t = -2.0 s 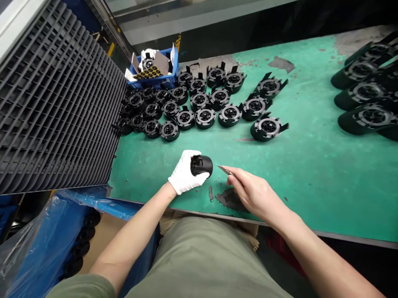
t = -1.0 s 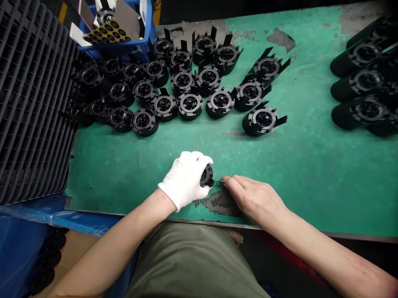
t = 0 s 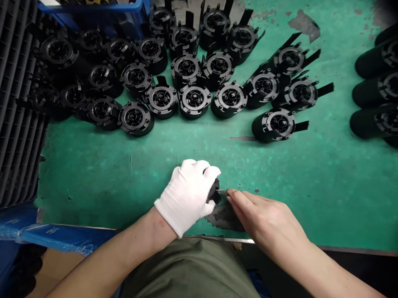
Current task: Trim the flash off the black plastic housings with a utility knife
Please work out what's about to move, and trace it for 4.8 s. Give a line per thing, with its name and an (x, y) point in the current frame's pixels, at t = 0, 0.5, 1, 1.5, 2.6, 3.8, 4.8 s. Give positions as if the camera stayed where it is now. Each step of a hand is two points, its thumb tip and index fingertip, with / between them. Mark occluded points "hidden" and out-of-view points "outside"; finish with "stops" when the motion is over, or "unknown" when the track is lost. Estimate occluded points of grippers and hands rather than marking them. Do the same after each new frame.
black plastic housing: (213, 191) (210, 189) (209, 188) (208, 188) (208, 187) (207, 187) (184, 188)
slim metal utility knife: (227, 193) (225, 194) (228, 197) (227, 191) (222, 192) (229, 194) (216, 200)
left hand: (207, 196)/(214, 177) (206, 194)/(214, 176) (206, 194)/(214, 175) (209, 194)/(215, 173) (209, 195)/(215, 175) (209, 196)/(212, 174) (200, 210)/(178, 176)
right hand: (235, 203)/(231, 201) (231, 200)/(227, 200) (241, 208)/(227, 199) (242, 195)/(232, 192) (225, 195)/(230, 201) (232, 195)/(234, 208) (216, 205)/(209, 195)

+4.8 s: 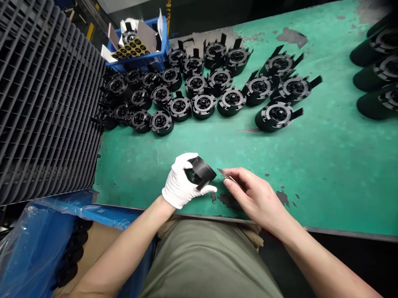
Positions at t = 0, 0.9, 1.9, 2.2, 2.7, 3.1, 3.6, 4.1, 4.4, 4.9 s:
black plastic housing: (201, 172) (207, 179) (209, 181) stops
slim metal utility knife: (228, 177) (229, 178) (222, 176) (223, 176) (223, 179) (221, 183) (222, 180) (221, 195) (223, 178) (219, 200)
left hand: (216, 192)/(195, 161) (210, 189)/(203, 168) (217, 187)/(205, 183) (218, 187)/(205, 183) (220, 188)/(206, 181) (217, 188)/(208, 178) (218, 188)/(207, 181) (215, 191)/(211, 172) (217, 187)/(208, 178) (216, 189)/(210, 174)
right hand: (228, 180)/(222, 175) (229, 185)/(221, 174) (233, 183)/(223, 175) (233, 185)/(220, 175) (237, 189)/(220, 177) (234, 192)/(221, 182) (237, 190)/(219, 179) (234, 201)/(221, 194) (234, 187)/(223, 178) (232, 207)/(220, 198)

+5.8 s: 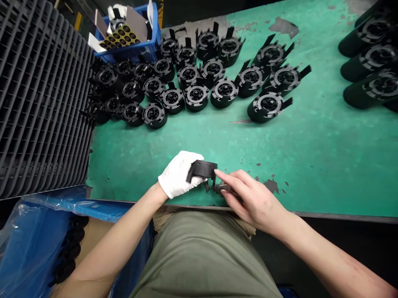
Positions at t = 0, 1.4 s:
slim metal utility knife: (223, 189) (218, 176)
right hand: (229, 195)/(217, 184) (229, 172)/(230, 184)

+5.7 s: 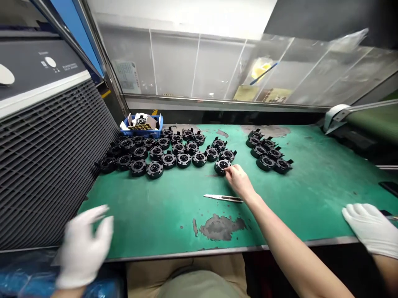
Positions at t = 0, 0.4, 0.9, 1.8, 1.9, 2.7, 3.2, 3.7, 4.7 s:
black plastic housing: (222, 167) (214, 177) (193, 196) (200, 197) (200, 197) (200, 197) (200, 197) (201, 197) (202, 206)
slim metal utility knife: (224, 198) (224, 198) (218, 201) (211, 189) (211, 189) (211, 188) (210, 188) (211, 189) (214, 199)
left hand: (143, 205)/(139, 195) (210, 197)/(201, 172) (191, 209)/(185, 187) (209, 214)/(199, 187) (209, 214)/(199, 187) (208, 213)/(199, 187) (208, 212)/(200, 188) (208, 212)/(200, 188) (204, 228)/(192, 197)
right hand: (221, 174)/(223, 168) (217, 185)/(213, 183) (222, 204)/(223, 205) (215, 194)/(213, 191) (215, 193)/(213, 191) (215, 191)/(212, 190) (216, 190)/(214, 192) (217, 193)/(214, 192) (220, 205)/(216, 201)

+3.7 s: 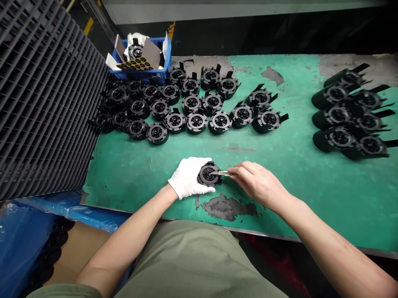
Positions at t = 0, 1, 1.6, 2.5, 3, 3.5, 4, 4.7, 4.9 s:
black plastic housing: (210, 174) (210, 184) stops
slim metal utility knife: (226, 173) (226, 185) (227, 190) stops
left hand: (215, 192)/(211, 163) (207, 207)/(200, 172) (216, 204)/(216, 180) stops
right hand: (233, 176)/(229, 172) (232, 191)/(229, 185) (233, 193)/(231, 188) (235, 193)/(232, 190) (233, 193)/(233, 190) (238, 193)/(232, 191) (235, 193)/(232, 189) (237, 193)/(230, 191) (236, 193)/(228, 191)

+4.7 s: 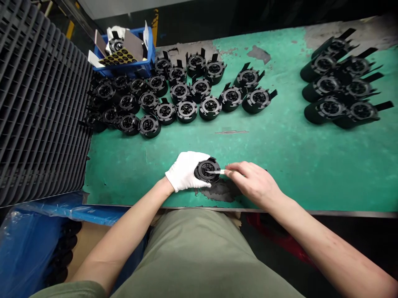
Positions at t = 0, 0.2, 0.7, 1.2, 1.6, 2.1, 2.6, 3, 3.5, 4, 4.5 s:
slim metal utility knife: (223, 172) (222, 172) (229, 165) (224, 171) (222, 172) (223, 173) (222, 173) (221, 169) (225, 172) (232, 168) (230, 170)
left hand: (215, 187)/(213, 164) (215, 187)/(213, 165) (215, 185)/(212, 164) (215, 184)/(213, 165) (214, 184)/(213, 165) (215, 184)/(213, 165) (214, 184)/(213, 165) (214, 183)/(211, 166) (214, 183)/(213, 165) (215, 184)/(207, 170) (216, 185)/(206, 169)
right hand: (234, 173)/(226, 173) (233, 173)/(225, 173) (231, 171)/(227, 169) (228, 175)/(225, 172) (227, 176)/(225, 174) (229, 177)/(226, 175) (228, 176)/(225, 174) (229, 173)/(224, 168) (225, 175)/(223, 171) (235, 171)/(231, 168) (234, 173)/(231, 174)

